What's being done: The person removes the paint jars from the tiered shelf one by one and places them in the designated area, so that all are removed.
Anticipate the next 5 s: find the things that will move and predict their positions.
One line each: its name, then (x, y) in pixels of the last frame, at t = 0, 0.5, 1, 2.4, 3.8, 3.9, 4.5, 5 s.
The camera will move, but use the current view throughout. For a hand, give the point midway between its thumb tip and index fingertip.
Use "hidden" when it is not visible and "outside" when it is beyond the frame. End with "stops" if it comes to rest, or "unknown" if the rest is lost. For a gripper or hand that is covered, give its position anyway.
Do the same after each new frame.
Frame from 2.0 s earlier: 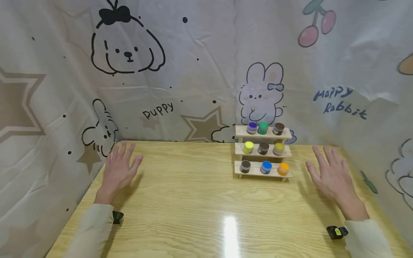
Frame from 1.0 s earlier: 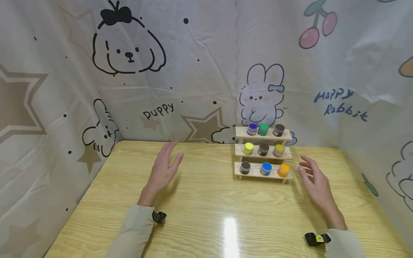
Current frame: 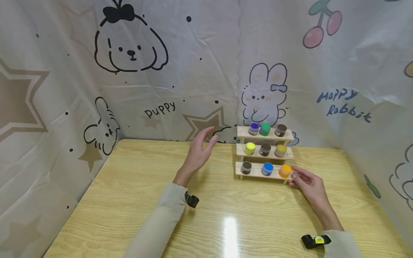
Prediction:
purple paint jar: (254, 129) (254, 129) (246, 129) (238, 128) (206, 157) stops
wooden three-tier shelf: (265, 153) (259, 153) stops
left hand: (215, 132) (230, 126) (242, 125) (238, 126) (207, 155) (206, 156) (206, 160) (207, 157)
right hand: (290, 169) (284, 169) (281, 169) stops

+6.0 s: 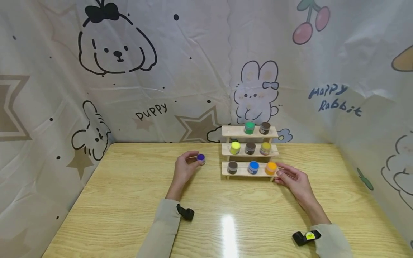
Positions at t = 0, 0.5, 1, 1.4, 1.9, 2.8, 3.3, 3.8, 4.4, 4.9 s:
green paint jar: (249, 128) (249, 128) (249, 128) (249, 128) (249, 128) (249, 128) (249, 128) (249, 128) (245, 128) (238, 132)
left hand: (201, 156) (201, 154) (208, 152) (215, 148) (227, 138) (245, 126) (248, 126) (249, 126) (245, 127) (238, 131)

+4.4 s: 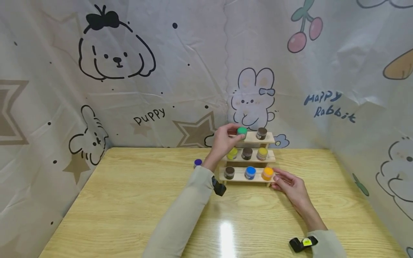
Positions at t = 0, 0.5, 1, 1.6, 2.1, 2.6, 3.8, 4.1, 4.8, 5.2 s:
green paint jar: (242, 133) (235, 137) (225, 145) (207, 152) (191, 150) (183, 157) (185, 163) stops
left hand: (241, 131) (235, 135) (225, 143) (208, 150) (193, 150) (184, 155) (185, 161) (185, 160) (193, 154) (202, 155)

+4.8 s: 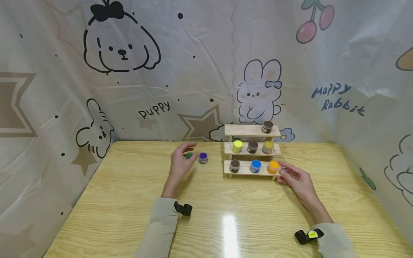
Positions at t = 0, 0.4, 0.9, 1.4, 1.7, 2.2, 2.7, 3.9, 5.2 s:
brown paint jar: (267, 127) (267, 127) (267, 127) (267, 127) (267, 127) (267, 127) (267, 127) (265, 125) (222, 133)
left hand: (198, 148) (207, 149) (219, 147) (232, 140) (242, 133) (257, 121) (263, 119) (265, 123) (221, 132)

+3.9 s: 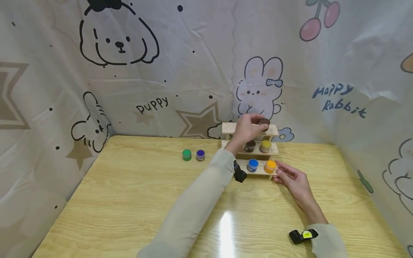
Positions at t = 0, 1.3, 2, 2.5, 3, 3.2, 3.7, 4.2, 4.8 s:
brown paint jar: (264, 124) (220, 131) (186, 140) (173, 144) (170, 151) (170, 153) stops
left hand: (264, 122) (219, 130) (186, 138) (174, 143) (171, 149) (172, 151) (172, 153) (172, 151) (172, 145)

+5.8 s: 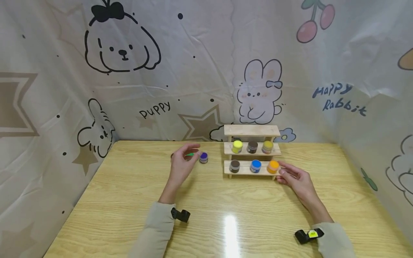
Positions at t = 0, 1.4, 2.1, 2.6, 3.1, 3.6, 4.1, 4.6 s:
bright yellow paint jar: (237, 146) (237, 146) (236, 146) (229, 149) (220, 157) (211, 164) (206, 167) (203, 169)
left hand: (200, 148) (235, 145) (235, 145) (228, 147) (220, 156) (210, 162) (205, 166) (203, 168)

